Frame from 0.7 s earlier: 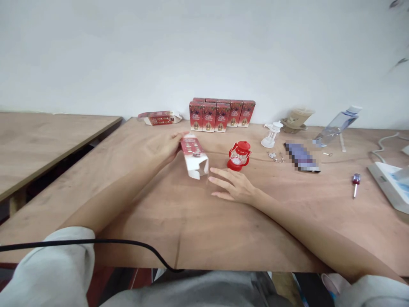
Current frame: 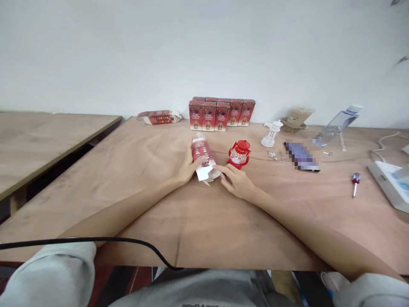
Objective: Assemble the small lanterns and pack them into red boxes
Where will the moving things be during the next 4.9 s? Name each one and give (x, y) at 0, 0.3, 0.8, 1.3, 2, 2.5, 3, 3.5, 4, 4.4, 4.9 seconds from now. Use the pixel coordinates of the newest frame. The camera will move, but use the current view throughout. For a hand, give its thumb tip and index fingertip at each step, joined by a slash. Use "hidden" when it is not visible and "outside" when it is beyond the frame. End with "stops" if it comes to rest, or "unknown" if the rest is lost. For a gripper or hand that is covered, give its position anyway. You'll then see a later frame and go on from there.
red cardboard box: (203, 157) (215, 154) (212, 153) (214, 150) (221, 152) (217, 152) (218, 155) (209, 155) (203, 156) stops
left hand: (205, 156)/(197, 138) (216, 173)/(211, 147) (209, 168)/(211, 152) (206, 166)/(214, 163) (210, 172)/(220, 159) (208, 172)/(218, 161) (213, 177)/(223, 169) (211, 172)/(218, 163) (214, 174)/(225, 170) (212, 174)/(224, 162) (205, 172)/(214, 170)
right hand: (222, 176)/(212, 167) (225, 170)/(220, 169) (223, 169)/(220, 158) (224, 167)/(217, 159) (230, 166)/(224, 162) (229, 168)/(229, 169) (224, 171)/(231, 160) (230, 170)/(225, 164) (221, 171)/(217, 161) (220, 172)/(222, 173) (216, 186)/(215, 172)

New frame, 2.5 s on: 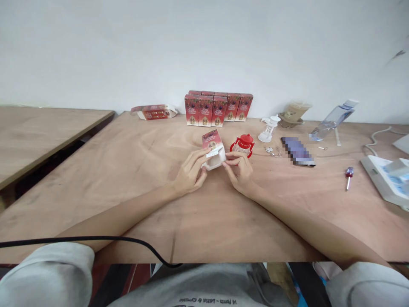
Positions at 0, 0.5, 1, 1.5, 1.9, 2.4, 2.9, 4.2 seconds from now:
red cardboard box: (213, 148) (215, 150) (206, 150) (200, 151) (200, 151) (201, 152) (204, 154) (205, 151)
left hand: (204, 168)/(215, 157) (210, 173)/(220, 165) (208, 168)/(215, 159) (211, 171)/(222, 166) (209, 170)/(221, 158) (202, 168)/(211, 166) (208, 184)/(211, 173) (205, 168)/(210, 164)
right hand: (226, 164)/(226, 165) (221, 166)/(228, 156) (227, 166)/(222, 160) (218, 167)/(213, 157) (217, 168)/(219, 169) (213, 182)/(212, 168) (216, 178)/(210, 175) (221, 171)/(220, 172)

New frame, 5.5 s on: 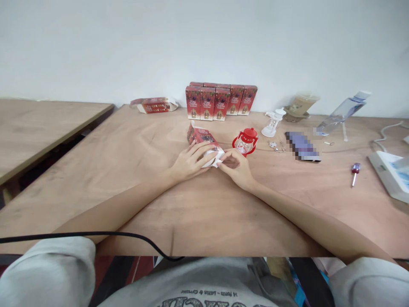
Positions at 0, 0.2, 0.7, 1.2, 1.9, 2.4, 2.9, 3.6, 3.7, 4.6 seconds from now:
red lantern: (244, 142) (244, 142) (244, 142) (244, 142) (244, 142) (244, 142) (243, 143) (231, 106) (226, 109) (218, 134)
red cardboard box: (204, 143) (205, 143) (205, 144) (206, 144) (212, 138) (215, 143) (214, 141) (217, 145) stops
left hand: (211, 167)/(217, 153) (211, 164)/(216, 151) (211, 166)/(215, 153) (213, 167)/(217, 154) (216, 180)/(210, 160) (213, 159)/(201, 149) (211, 159)/(202, 134) (211, 162)/(205, 134) stops
right hand: (217, 164)/(222, 162) (217, 164)/(222, 163) (217, 163)/(223, 164) (214, 165)/(227, 156) (215, 170)/(224, 144) (222, 163)/(226, 155) (235, 144)/(247, 133) (219, 114)/(232, 87) (215, 121)/(227, 91) (215, 139)/(219, 135)

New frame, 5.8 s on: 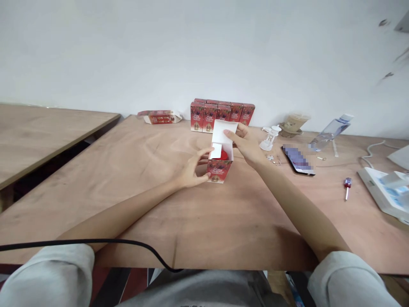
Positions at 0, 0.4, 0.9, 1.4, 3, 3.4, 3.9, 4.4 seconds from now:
red cardboard box: (220, 162) (218, 164) (218, 164) (231, 141) (237, 121) stops
white lantern: (270, 138) (270, 138) (270, 138) (270, 138) (224, 158) (212, 167) (211, 165) (206, 158)
left hand: (212, 176)/(214, 151) (212, 173)/(210, 148) (215, 174)/(209, 146) (209, 168)/(209, 154) (216, 175)/(213, 151) (214, 174)/(215, 160) (213, 172)/(213, 159) (206, 161)/(205, 150)
right hand: (223, 132)/(222, 129) (216, 155)/(205, 144) (219, 160)/(206, 148) (239, 143)/(232, 127) (224, 149)/(221, 152) (237, 157)/(235, 151) (255, 159)/(258, 155) (216, 184)/(210, 173)

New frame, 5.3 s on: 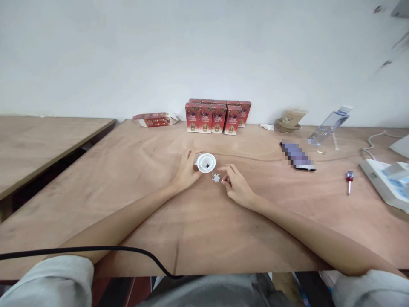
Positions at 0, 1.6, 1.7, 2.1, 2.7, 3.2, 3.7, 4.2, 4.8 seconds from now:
white lantern: (205, 163) (211, 172) (212, 173) (210, 170) (197, 158) (203, 163) (207, 167) (200, 159) (198, 158)
left hand: (202, 167)/(204, 154) (214, 175)/(213, 162) (215, 176)/(214, 163) (213, 172)/(211, 160) (206, 161)/(197, 152) (207, 164)/(204, 155) (211, 169)/(209, 158) (207, 162)/(201, 153) (205, 161)/(199, 153)
right hand: (227, 182)/(217, 174) (218, 180)/(214, 183) (219, 179)/(215, 183) (226, 175)/(221, 172) (228, 177)/(219, 172) (224, 173)/(221, 176) (214, 177)/(213, 179) (222, 168)/(221, 168) (223, 179)/(218, 177)

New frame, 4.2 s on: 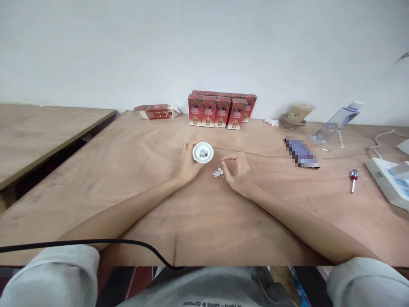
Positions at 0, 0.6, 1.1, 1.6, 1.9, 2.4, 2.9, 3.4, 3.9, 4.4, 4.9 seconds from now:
white lantern: (203, 153) (201, 152) (206, 156) (211, 161) (211, 162) (212, 162) (212, 163) (211, 162) (198, 150) stops
small batteries and white cover pieces: (218, 172) (218, 172) (218, 172) hidden hidden hidden hidden hidden (213, 172) (210, 175) (206, 178)
left hand: (209, 156)/(203, 147) (208, 155)/(201, 147) (211, 159)/(207, 148) (213, 164)/(212, 151) (212, 164)/(211, 151) (214, 164)/(212, 151) (213, 164)/(212, 151) (213, 163)/(211, 151) (204, 153)/(197, 143) stops
right hand: (225, 163)/(224, 163) (224, 174)/(220, 172) (224, 164)/(224, 165) (217, 165)/(217, 168) (216, 167)/(217, 170) (214, 165)/(221, 159) (210, 169)/(217, 159) (212, 169)/(219, 157) (217, 177)/(210, 170) (214, 174)/(204, 172) (214, 178)/(205, 180)

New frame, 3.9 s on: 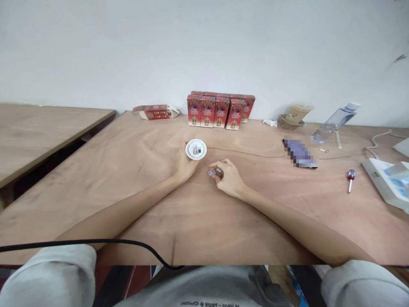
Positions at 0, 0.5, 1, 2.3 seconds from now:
white lantern: (196, 150) (196, 150) (196, 150) (209, 160)
small batteries and white cover pieces: (212, 172) (208, 175) (204, 178) (211, 163)
left hand: (203, 153)/(195, 143) (203, 153)/(195, 144) (203, 153)/(196, 144) (210, 163)/(207, 151)
right hand: (216, 177)/(208, 170) (212, 174)/(202, 172) (213, 178)/(203, 180) (214, 173)/(212, 175)

